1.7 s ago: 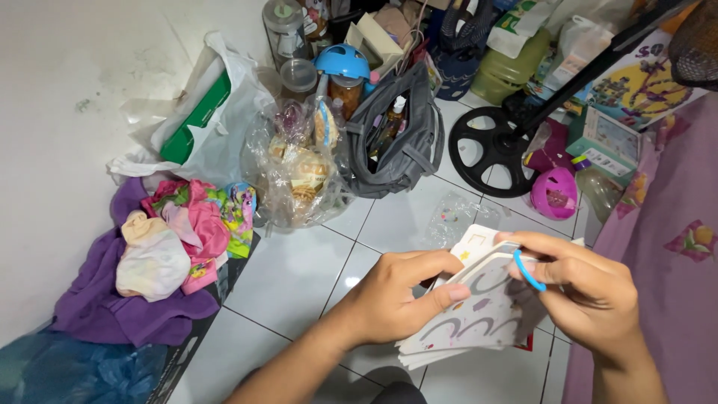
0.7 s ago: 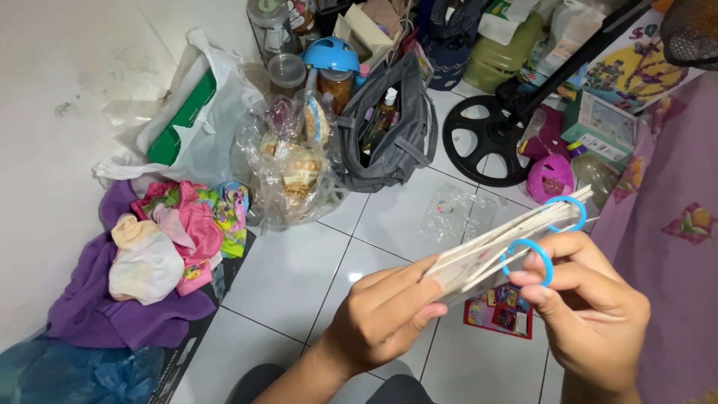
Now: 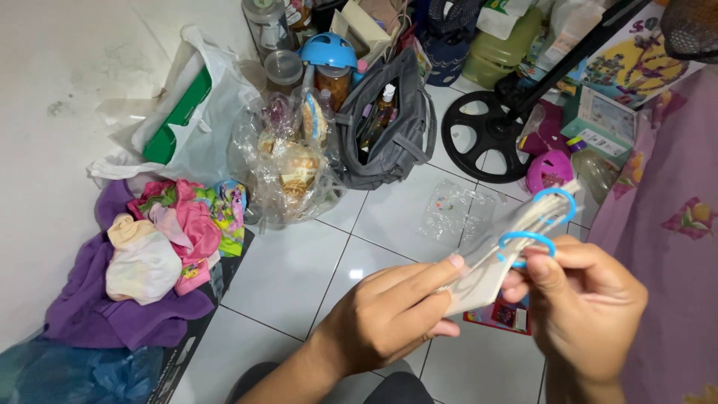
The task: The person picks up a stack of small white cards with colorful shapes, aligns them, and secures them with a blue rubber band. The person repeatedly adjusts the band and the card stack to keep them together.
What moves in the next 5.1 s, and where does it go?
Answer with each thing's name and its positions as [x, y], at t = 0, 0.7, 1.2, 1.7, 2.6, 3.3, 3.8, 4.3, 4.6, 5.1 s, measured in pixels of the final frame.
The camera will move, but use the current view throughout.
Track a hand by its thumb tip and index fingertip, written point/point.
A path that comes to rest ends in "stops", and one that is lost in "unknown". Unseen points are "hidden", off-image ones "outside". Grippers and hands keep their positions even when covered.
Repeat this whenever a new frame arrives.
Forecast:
stack of white picture cards: [503, 252] [472, 247] [480, 254] [462, 290] [465, 259] [456, 269] [456, 263] [506, 233] [526, 226] [569, 227]
blue plastic binder ring: [525, 249] [500, 246] [502, 247] [497, 267] [468, 275] [459, 272] [459, 276] [509, 274] [550, 272] [592, 301]
left hand: [453, 332]/[443, 292] [437, 299]/[428, 278] [442, 302]/[440, 277] [419, 272]/[450, 234] [413, 268]/[423, 255] [425, 265]/[443, 255] [437, 278]/[444, 243] [425, 257]/[448, 241] [441, 260]/[474, 229] [475, 258]/[513, 229]
right hand: [529, 263]/[524, 266] [503, 253]/[495, 253] [517, 248]/[497, 246] [505, 261]/[497, 263] [476, 267]/[469, 255] [451, 269]/[458, 249] [463, 260]/[461, 253] [515, 267]/[498, 239] [552, 300]/[518, 269] [583, 338]/[544, 294]

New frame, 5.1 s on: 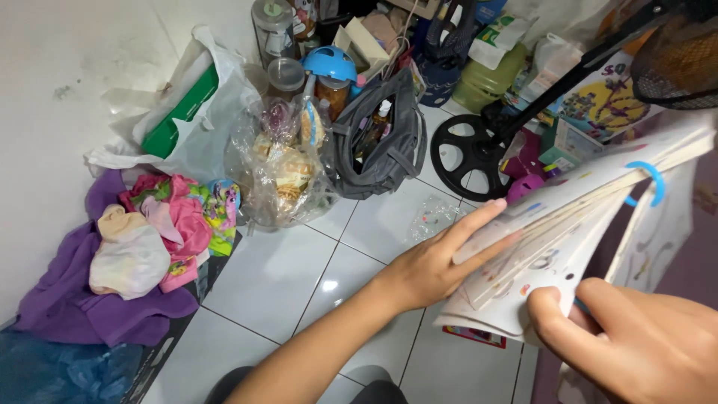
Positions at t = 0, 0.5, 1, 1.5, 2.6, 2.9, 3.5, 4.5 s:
stack of white picture cards: [561, 236] [551, 235] [492, 237] [472, 306] [481, 278] [478, 284] [467, 299] [474, 300]
blue plastic binder ring: [580, 303] [545, 283] [516, 265] [490, 258] [506, 227] [502, 232] [479, 260] [488, 263]
left hand: [473, 263]/[512, 236] [478, 246]/[493, 225] [472, 247]/[467, 239] [454, 258]/[453, 254] [433, 290]/[448, 251] [418, 284]/[448, 254] [448, 273]/[458, 262] [454, 286]/[468, 253]
right hand: [571, 337]/[537, 296] [564, 318]/[533, 285] [520, 263]/[513, 235] [475, 252]/[474, 238] [490, 209]/[489, 214] [481, 216]/[479, 222] [468, 256]/[472, 237] [491, 234]/[506, 238]

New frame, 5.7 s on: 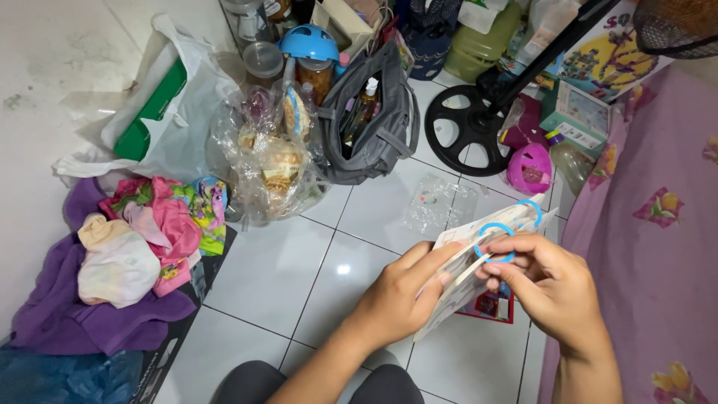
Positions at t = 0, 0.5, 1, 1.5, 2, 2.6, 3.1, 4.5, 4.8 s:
stack of white picture cards: [469, 267] [464, 281] [458, 291] [469, 293] [459, 287] [468, 264] [460, 253] [598, 305] [558, 291]
blue plastic binder ring: [495, 242] [496, 244] [483, 252] [493, 256] [493, 260] [487, 260] [481, 250] [686, 286] [684, 277]
left hand: [443, 277]/[460, 243] [440, 276]/[457, 247] [435, 279]/[456, 254] [438, 292]/[465, 265] [441, 283]/[460, 259] [432, 284]/[451, 260] [429, 275]/[446, 250] [489, 304]/[488, 260] [458, 268]/[467, 255]
right hand: [497, 265]/[492, 247] [487, 265]/[501, 254] [480, 281]/[492, 264] [502, 284]/[503, 270] [487, 278]/[493, 248] [496, 274]/[486, 271] [487, 265]/[480, 267] outside/[707, 307] [693, 297]/[653, 312]

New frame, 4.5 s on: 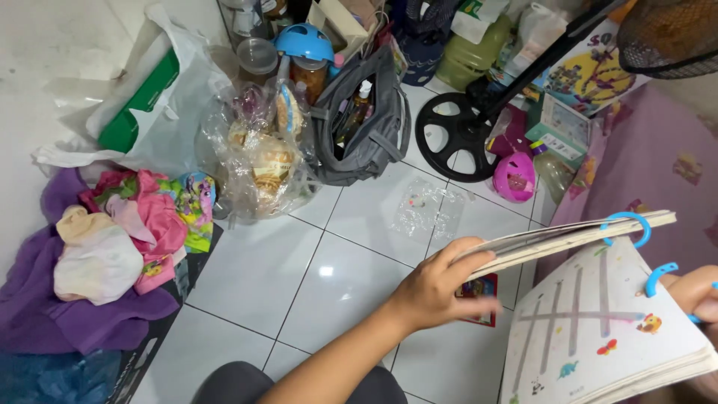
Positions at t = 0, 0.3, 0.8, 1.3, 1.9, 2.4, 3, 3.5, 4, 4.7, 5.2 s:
stack of white picture cards: [589, 303] [552, 289] [467, 279] [453, 308] [475, 286] [506, 293] [490, 304] [464, 290] [455, 297] [468, 272] [460, 269]
blue plastic binder ring: [671, 286] [670, 276] [502, 269] [481, 275] [541, 264] [571, 255] [542, 268] [511, 263] [474, 263] [472, 261] [479, 259]
left hand: [486, 302]/[486, 258] [456, 266]/[466, 254] [454, 261]/[455, 232] [453, 278]/[458, 255] [441, 353]/[466, 237] [464, 363]/[493, 267] [456, 386]/[480, 282] [468, 341]/[474, 263] [448, 256]/[458, 244] [439, 257]/[455, 243] [436, 263]/[446, 253]
right hand: [716, 304]/[690, 306] [678, 296]/[640, 310] [516, 274]/[501, 276] [490, 276]/[481, 279] [542, 264]/[533, 264] [569, 252]/[556, 249] [545, 261]/[530, 262] [511, 258]/[501, 253] [478, 264]/[471, 266] [477, 269]/[476, 279] [492, 265]/[489, 280]

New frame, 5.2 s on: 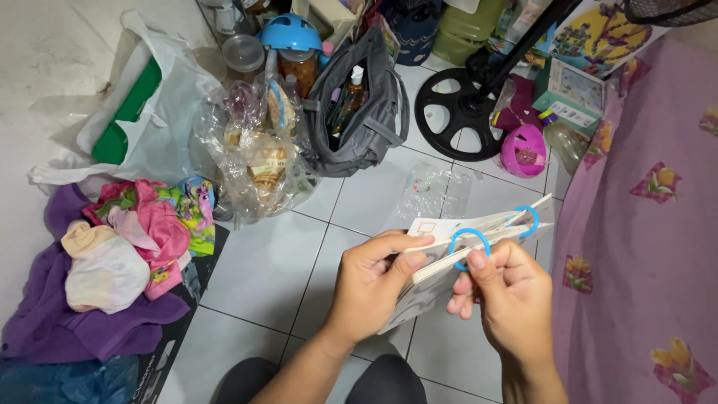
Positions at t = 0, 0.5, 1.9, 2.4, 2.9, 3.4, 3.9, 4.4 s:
stack of white picture cards: [449, 260] [463, 246] [509, 272] [522, 270] [497, 266] [464, 275] [472, 271] [489, 260]
blue plastic binder ring: [470, 248] [475, 245] [592, 278] [612, 278] [585, 268] [496, 277] [500, 267] [510, 263]
left hand: [422, 256]/[433, 245] [429, 268]/[444, 250] [454, 306]/[449, 236] [437, 258]/[439, 233] [438, 254]/[442, 242] [439, 245]/[429, 252] [449, 262]/[449, 263] [460, 278]/[476, 260]
right hand: [483, 253]/[481, 268] [485, 255]/[484, 266] [568, 283]/[584, 290] [580, 293]/[610, 277] [562, 279]/[577, 287] [498, 292]/[503, 297] [507, 282]/[507, 290] [505, 279]/[505, 281]

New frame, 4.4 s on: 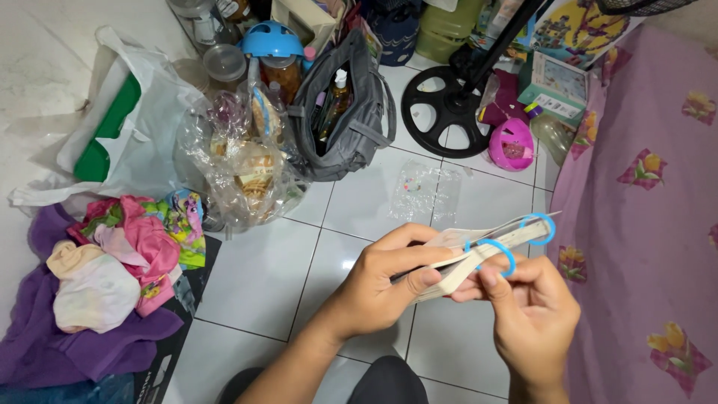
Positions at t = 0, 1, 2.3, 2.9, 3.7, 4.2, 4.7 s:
stack of white picture cards: [469, 256] [448, 269] [440, 277] [456, 262] [438, 232] [434, 227] [428, 221]
blue plastic binder ring: [491, 258] [489, 274] [479, 258] [481, 255] [454, 230] [449, 226] [440, 215]
left hand: [440, 276]/[455, 256] [436, 261]/[426, 233] [432, 267]/[450, 253] [434, 286]/[453, 252] [428, 252]/[430, 227] [424, 253]/[427, 226] [416, 241]/[420, 218]
right hand: [487, 273]/[488, 276] [486, 289]/[490, 289] [487, 273]/[484, 277] [484, 268]/[483, 268] [458, 242]/[466, 249] [450, 237]/[445, 244] [455, 212]/[447, 212]

